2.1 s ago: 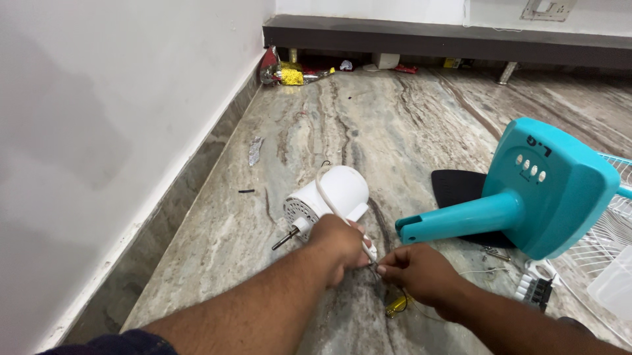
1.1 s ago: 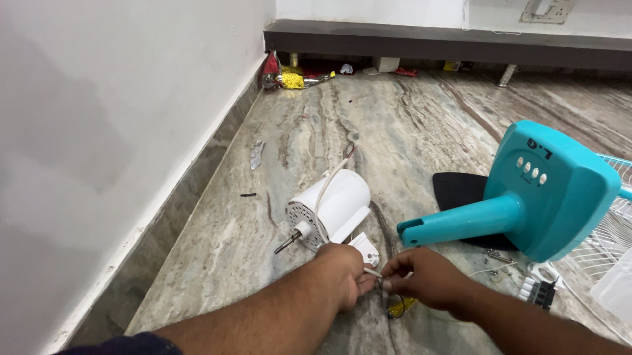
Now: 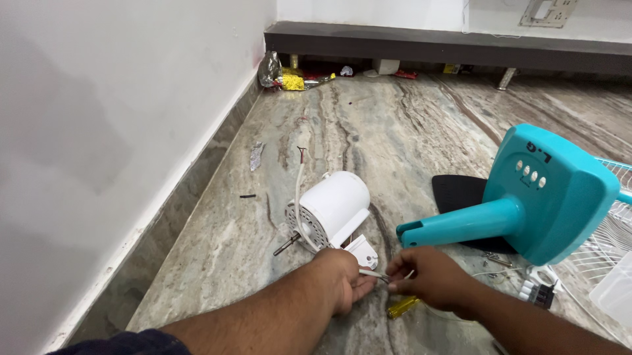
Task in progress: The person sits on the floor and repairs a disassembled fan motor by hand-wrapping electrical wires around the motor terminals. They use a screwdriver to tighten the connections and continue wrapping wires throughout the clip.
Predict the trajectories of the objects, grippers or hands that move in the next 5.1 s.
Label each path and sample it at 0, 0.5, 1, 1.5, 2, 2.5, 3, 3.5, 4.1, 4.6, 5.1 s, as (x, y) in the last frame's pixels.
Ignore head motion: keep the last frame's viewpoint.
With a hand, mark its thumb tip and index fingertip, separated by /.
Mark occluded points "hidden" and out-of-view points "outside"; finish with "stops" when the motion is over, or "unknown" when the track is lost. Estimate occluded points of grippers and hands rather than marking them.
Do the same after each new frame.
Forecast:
white sleeved cable with colored wire ends: (301, 227) (298, 230) (303, 235) (304, 233) (304, 236) (309, 237) (309, 237) (307, 245) (308, 247) stops
thin white wire: (480, 274) (476, 270) (477, 269) (475, 267) (472, 265) (469, 262) (464, 265) (456, 266) stops
left hand: (350, 263)/(364, 258) (353, 260)/(366, 254) (354, 257)/(368, 253) (353, 258)/(369, 255) (353, 261)/(369, 259) (350, 260)/(369, 261) (342, 259)/(361, 262) (335, 260)/(352, 262) (343, 261)/(356, 265) (347, 262)/(359, 267) (352, 263)/(361, 269)
right hand: (389, 287)/(389, 284) (388, 279)/(387, 271) (390, 274)/(390, 267) (392, 277)/(390, 266) (386, 279)/(389, 279) (386, 281)/(389, 277) (384, 277)/(387, 275) (374, 288)/(373, 283) (381, 281)/(380, 288) (382, 274)/(385, 279) (384, 270)/(383, 283)

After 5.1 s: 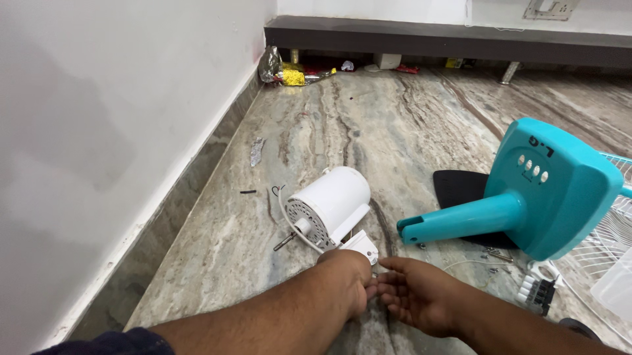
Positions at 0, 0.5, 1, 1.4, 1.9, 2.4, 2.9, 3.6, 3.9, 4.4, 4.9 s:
white sleeved cable with colored wire ends: (311, 245) (311, 243) (312, 243) (312, 243) (318, 241) (323, 240) (319, 223) (303, 242) (290, 263) (280, 258) (288, 291)
left hand: (352, 258)/(361, 264) (354, 257)/(361, 264) (357, 256)/(362, 265) (359, 255)/(362, 265) (360, 249)/(360, 260) (278, 169)/(285, 165) (271, 167)/(275, 169) (244, 194)/(235, 197) (243, 204)/(234, 208) (226, 204)/(215, 208) (225, 205)/(210, 207)
right hand: (384, 265)/(383, 279) (384, 270)/(384, 276) (386, 269)/(383, 274) (386, 268)/(382, 270) (387, 268)/(383, 274) (396, 266)/(392, 272) (385, 260)/(377, 267) (377, 271)/(370, 272) (358, 296)/(364, 306) (362, 290)/(368, 293) (379, 278)/(380, 273)

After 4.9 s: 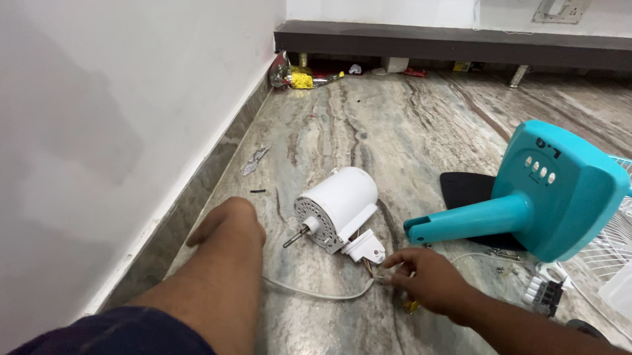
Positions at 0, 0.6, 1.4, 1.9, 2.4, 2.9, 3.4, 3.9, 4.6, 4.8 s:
white sleeved cable with colored wire ends: (296, 290) (331, 300) (318, 310) (315, 317) (315, 316) (314, 315) (320, 315) (320, 315) (320, 308) (315, 318)
thin white wire: (464, 255) (409, 285) (403, 276) (400, 244) (425, 244) (441, 251) (373, 322) (383, 299) (383, 282) (383, 278)
left hand: (235, 205)/(220, 208) (386, 263)/(363, 264) (354, 302)/(343, 295) (354, 303)/(346, 300) (354, 302)/(347, 299) (365, 298)/(345, 296) (387, 288)/(381, 287) (385, 286)/(371, 295) (354, 293)/(341, 285) (359, 295)/(346, 293)
right hand: (386, 278)/(387, 273) (410, 293)/(416, 290) (405, 282)/(411, 281) (397, 250)/(411, 265) (454, 221)/(484, 241) (445, 273)/(451, 264) (397, 300)/(390, 300) (418, 217)/(424, 236) (402, 252)/(397, 248) (399, 270)/(395, 274)

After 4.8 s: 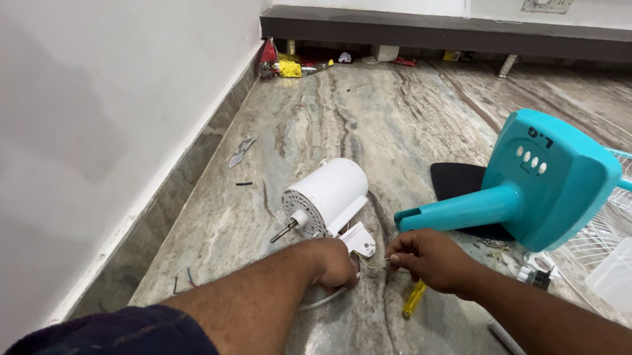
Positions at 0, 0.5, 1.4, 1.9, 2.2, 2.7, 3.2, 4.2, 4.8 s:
white sleeved cable with colored wire ends: (306, 307) (312, 300) (312, 298) stops
left hand: (351, 284)/(338, 282) (353, 285)/(353, 279) (355, 283)/(359, 276) (355, 283)/(359, 275) (355, 283)/(359, 276) (355, 284)/(358, 277) (357, 282)/(359, 275) (358, 279)/(356, 278) (361, 280)/(362, 280)
right hand: (391, 259)/(387, 263) (382, 267)/(384, 271) (383, 269)/(384, 265) (381, 267)/(383, 267) (380, 267)/(381, 268) (377, 271)/(380, 269) (384, 274)/(385, 271) (378, 272)/(373, 269) (386, 272)/(391, 271)

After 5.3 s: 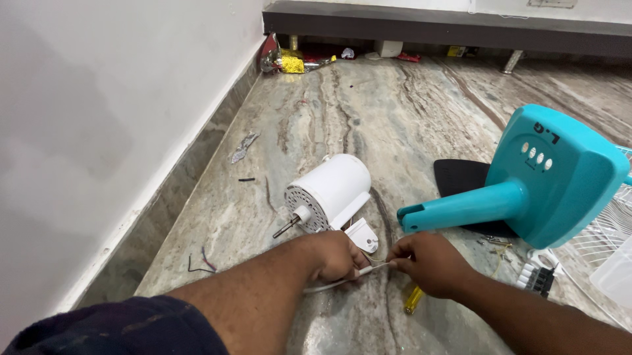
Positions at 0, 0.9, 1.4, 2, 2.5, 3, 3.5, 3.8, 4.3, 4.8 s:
right hand: (390, 266)/(392, 265) (386, 266)/(388, 261) (378, 267)/(380, 264) (381, 266)/(382, 263) (375, 269)/(384, 268) (380, 269)/(384, 266) (381, 268)/(385, 265) (388, 262)/(390, 260) (381, 264)/(383, 265) (383, 257)/(386, 259)

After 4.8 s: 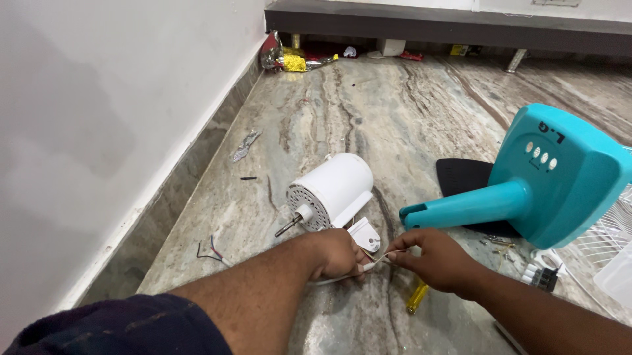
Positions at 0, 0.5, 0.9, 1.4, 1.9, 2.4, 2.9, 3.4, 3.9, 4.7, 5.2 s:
thin white wire: (390, 253) (392, 254) (384, 261) (382, 259) (381, 261) (383, 260) (379, 260) (381, 260) (382, 261) (381, 259) (378, 272)

